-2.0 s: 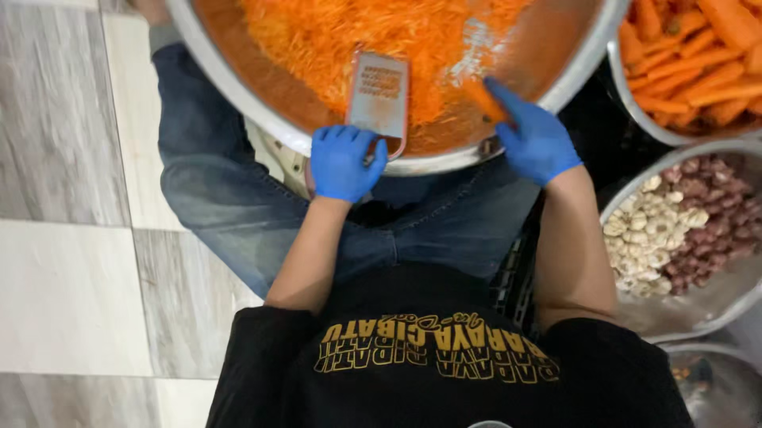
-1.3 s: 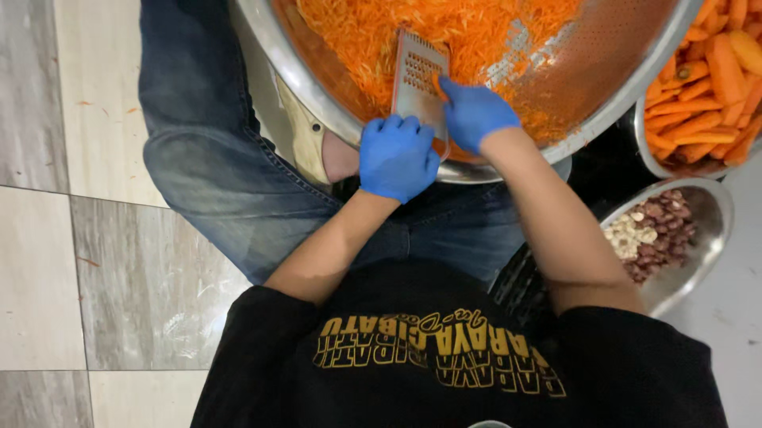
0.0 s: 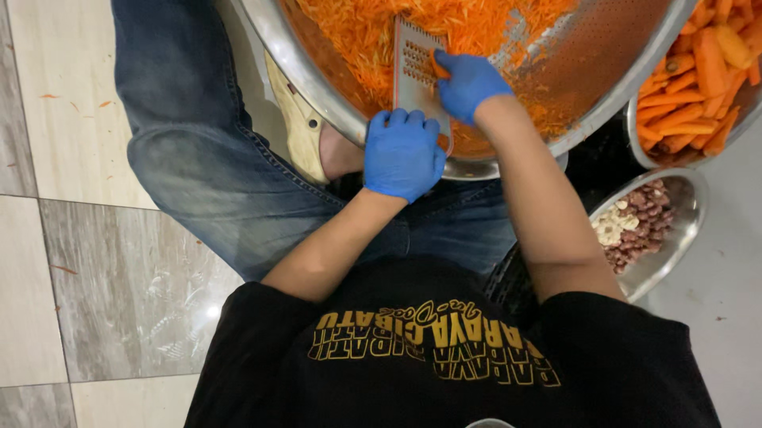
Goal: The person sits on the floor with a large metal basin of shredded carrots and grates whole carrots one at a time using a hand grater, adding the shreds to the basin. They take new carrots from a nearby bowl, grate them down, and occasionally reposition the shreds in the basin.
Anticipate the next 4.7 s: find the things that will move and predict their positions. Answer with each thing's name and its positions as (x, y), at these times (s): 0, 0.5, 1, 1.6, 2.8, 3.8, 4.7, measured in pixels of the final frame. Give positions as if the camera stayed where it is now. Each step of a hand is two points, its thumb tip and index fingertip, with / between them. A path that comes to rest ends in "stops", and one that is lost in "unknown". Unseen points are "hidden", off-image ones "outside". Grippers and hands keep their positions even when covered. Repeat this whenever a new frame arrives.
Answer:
peeled orange carrot: (439, 65) (464, 107) (465, 94) (462, 108) (462, 111) (461, 73) (445, 79)
right hand: (444, 80)/(439, 47) (477, 115)/(467, 95) (475, 109)/(463, 78) (471, 111)/(460, 90) (472, 121)/(461, 98) (454, 83)/(452, 55) (452, 90)/(448, 67)

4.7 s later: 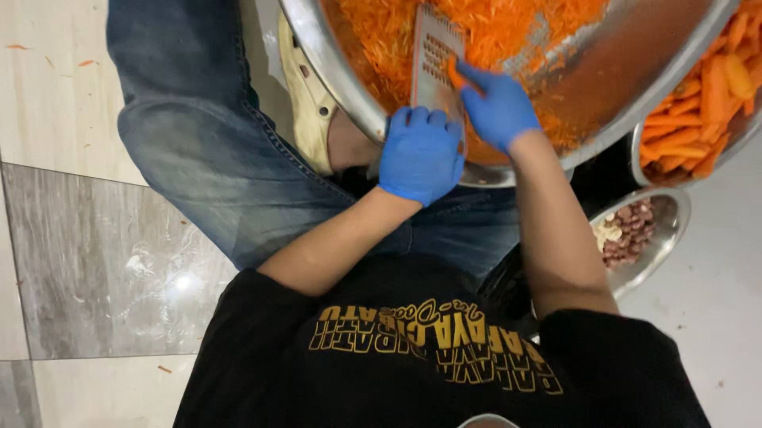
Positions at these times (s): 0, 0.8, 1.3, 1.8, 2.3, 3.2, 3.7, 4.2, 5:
peeled orange carrot: (458, 76) (471, 56) (463, 38) (465, 45) (462, 50) (457, 93) (462, 108) (465, 104) (450, 57)
right hand: (465, 89)/(463, 64) (477, 68)/(471, 42) (462, 52)/(460, 32) (460, 59)/(464, 33) (458, 60)/(463, 40) (464, 98)/(461, 80) (467, 110)/(467, 94) (470, 106)/(470, 87) (450, 63)/(461, 51)

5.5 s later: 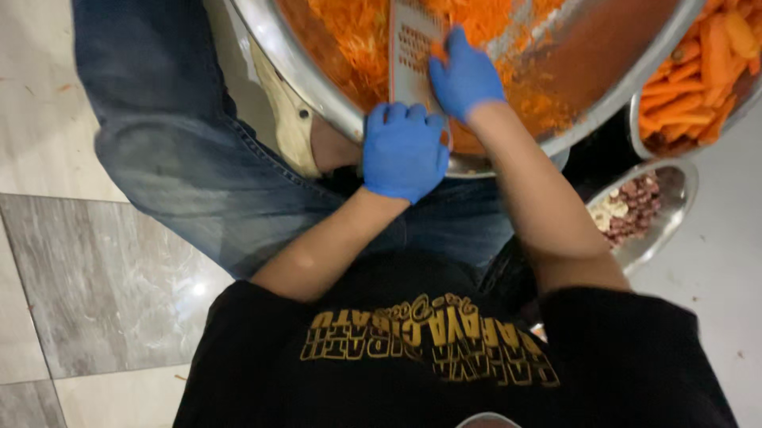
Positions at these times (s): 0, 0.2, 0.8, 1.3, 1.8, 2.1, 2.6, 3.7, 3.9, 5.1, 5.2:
peeled orange carrot: (438, 50) (443, 44) (444, 77) (445, 69) (434, 45) (437, 42) (436, 44) (438, 21) (442, 61) hidden hidden
right hand: (435, 56)/(452, 38) (441, 47)/(455, 39) (447, 75)/(457, 66) (449, 70)/(456, 63) (435, 46)/(447, 31) (434, 48)/(451, 34) (433, 49)/(449, 29) (436, 40)/(452, 31) (439, 60)/(451, 49) (438, 87)/(448, 80) (432, 54)/(441, 45)

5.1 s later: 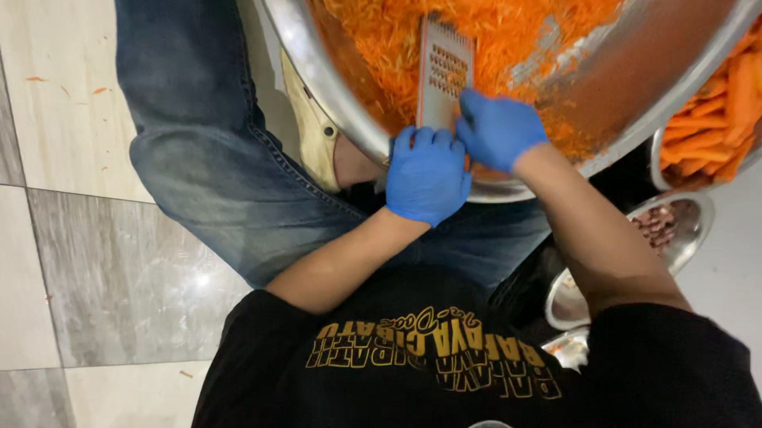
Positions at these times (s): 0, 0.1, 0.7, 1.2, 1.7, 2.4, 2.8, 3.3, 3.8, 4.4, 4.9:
right hand: (458, 110)/(468, 103) (454, 78)/(464, 70) (450, 57)/(457, 59) (450, 77)/(459, 73) (452, 64)/(460, 60) (455, 55)/(460, 50) (451, 59)/(458, 47) (453, 62)/(460, 64) (455, 67)/(460, 65) (451, 49)/(457, 47) (453, 56)/(456, 57)

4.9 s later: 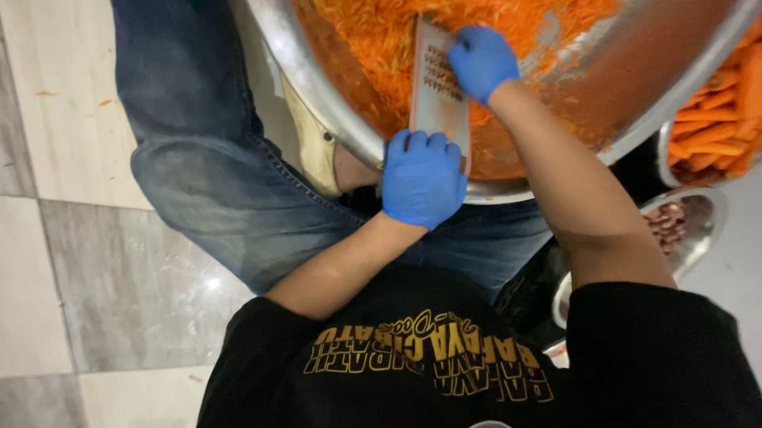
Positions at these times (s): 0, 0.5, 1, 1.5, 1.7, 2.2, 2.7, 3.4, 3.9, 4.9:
flat metal hand grater with orange trim: (441, 86) (441, 85) (441, 87) (441, 87) (440, 87) (438, 85) (436, 88) (432, 71) (480, 55) (456, 99)
left hand: (460, 164)/(450, 163) (464, 175)/(452, 166) (464, 165)/(450, 162) (463, 168)/(453, 160) (467, 167)/(453, 162) (462, 163)/(449, 159) (459, 165)/(447, 159) (447, 129)/(421, 113) (489, 117)/(459, 98) (475, 178)/(450, 177)
right hand: (452, 55)/(456, 56) (450, 53)/(455, 55) (451, 55)/(459, 60) (458, 54)/(463, 66) (451, 94)/(457, 98) (444, 97)/(452, 100) (435, 82)/(443, 85) (503, 98)/(521, 105) (518, 95)/(532, 107) (453, 104)/(457, 103)

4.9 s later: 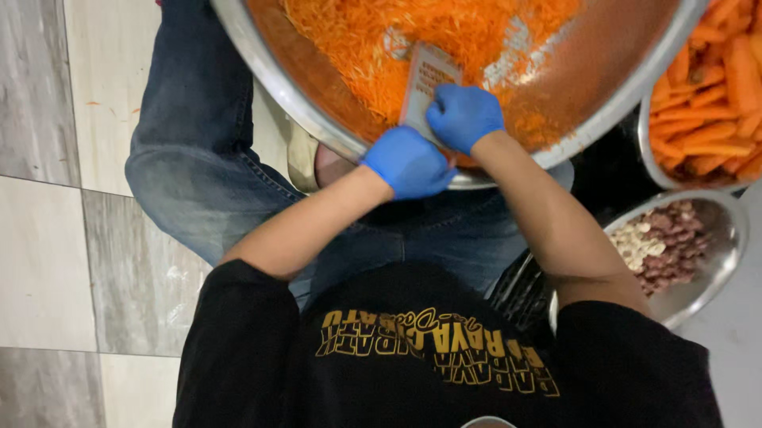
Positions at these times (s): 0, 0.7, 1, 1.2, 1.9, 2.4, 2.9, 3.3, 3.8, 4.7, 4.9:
flat metal hand grater with orange trim: (429, 97) (442, 106) (439, 103) (442, 102) (444, 107) (443, 106) (439, 98) (443, 93) (431, 89) (424, 97) (424, 97)
left hand: (450, 172)/(429, 173) (457, 182)/(445, 184) (457, 181)/(445, 183) (460, 178)/(446, 180) (458, 187)/(447, 189) (462, 182)/(448, 184) (462, 172)/(448, 172) (464, 166)/(450, 167) (443, 149)/(430, 140) (416, 159)/(388, 160) (417, 158)/(390, 158)
right hand: (435, 107)/(442, 108) (448, 70)/(459, 87) (444, 91)/(454, 103) (459, 74)/(472, 87) (457, 84)/(472, 102) (443, 83)/(446, 95) (446, 69)/(457, 85) (447, 46)/(460, 60) outside (637, 117)/(666, 98) (645, 104)/(667, 96)

